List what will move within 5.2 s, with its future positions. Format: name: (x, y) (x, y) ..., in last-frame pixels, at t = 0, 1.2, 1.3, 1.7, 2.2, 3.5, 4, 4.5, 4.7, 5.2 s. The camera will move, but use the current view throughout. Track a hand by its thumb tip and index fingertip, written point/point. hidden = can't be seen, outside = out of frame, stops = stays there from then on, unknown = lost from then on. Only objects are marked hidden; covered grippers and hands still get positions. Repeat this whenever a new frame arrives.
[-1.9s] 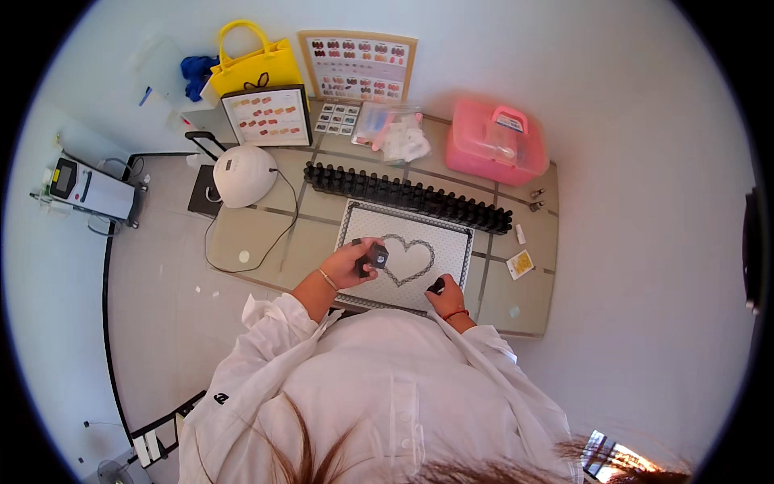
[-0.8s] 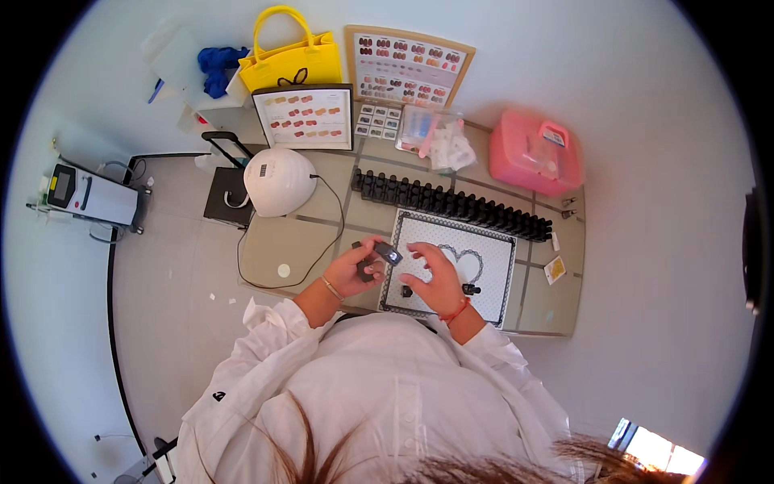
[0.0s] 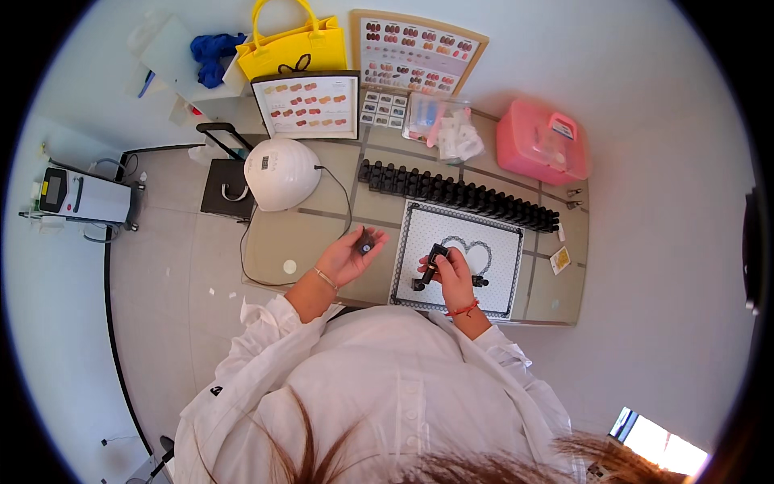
black nail polish bottle: (480, 282) (480, 282) (480, 282) (480, 282) (480, 282) (480, 282) (480, 282) (477, 278) (477, 281) (495, 273)
black nail polish bottle: (435, 260) (455, 267) (456, 265) (462, 262) (458, 259) (466, 259) (450, 288) stops
black nail polish bottle: (364, 243) (357, 193) stops
black nail polish bottle: (417, 284) (417, 284) (417, 284) (417, 284) (417, 284) (416, 288) (406, 256) (408, 258) (411, 267) (412, 286)
left hand: (358, 226)/(371, 231) (361, 202)/(356, 190) (362, 203)/(355, 192) (363, 200)/(357, 189) (360, 202)/(349, 182) (414, 296)/(424, 281) (400, 238)/(409, 252) (401, 241)/(410, 253) (412, 252)/(411, 259) (409, 293)/(416, 286)
right hand: (439, 256)/(434, 256) (459, 266)/(455, 265) (460, 266)/(456, 265) (465, 262)/(460, 263) (452, 271)/(459, 254) (467, 263)/(471, 262) (452, 293)/(457, 285) (468, 283)/(476, 270) (476, 288)/(482, 274) (501, 265)/(496, 267)

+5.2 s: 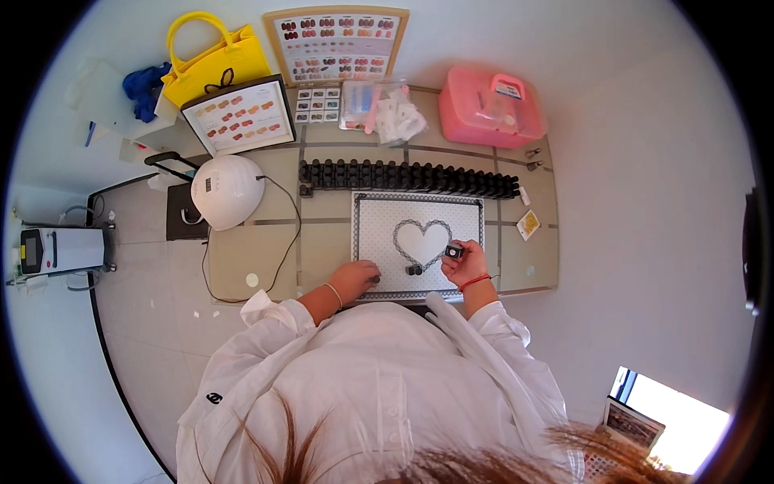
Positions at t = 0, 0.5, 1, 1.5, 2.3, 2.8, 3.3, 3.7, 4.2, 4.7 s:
black nail polish bottle: (453, 252) (430, 250) (371, 240) (324, 215) (328, 195) stops
black nail polish bottle: (374, 277) (372, 269) (370, 267) (370, 267) (370, 267) (370, 267) (371, 270) (363, 225) (346, 202) (344, 193)
left hand: (372, 285)/(378, 276) (374, 280)/(379, 261) (369, 250)/(371, 233) (328, 222)/(324, 208) (333, 201)/(325, 199) (331, 201)/(323, 197) (373, 284)/(371, 267) (352, 223)/(353, 225) (348, 206)/(344, 199) (353, 228)/(352, 211)
right hand: (462, 242)/(457, 244) (442, 244)/(440, 241) (395, 254)/(392, 239) (412, 253)/(412, 247) (417, 259)/(416, 255) (416, 264)/(418, 253) (415, 278)/(413, 267) stops

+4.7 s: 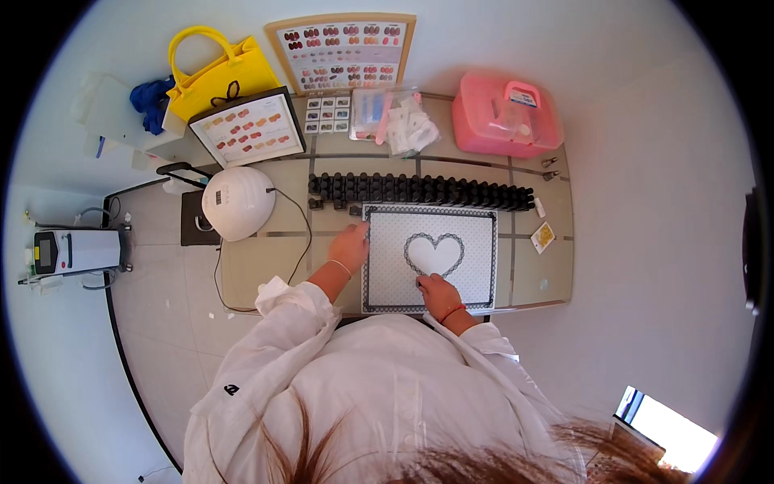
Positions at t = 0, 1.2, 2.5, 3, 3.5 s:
black nail polish bottle: (421, 282) (439, 272) (377, 209) stops
left hand: (363, 240)/(363, 223) (366, 235)/(366, 218) (335, 282)/(337, 276) (320, 241)/(320, 233) (316, 243)/(315, 237)
right hand: (422, 287)/(420, 283) (445, 264)/(443, 268) (377, 213)/(380, 204) (375, 222)/(383, 212) (371, 215)/(376, 209)

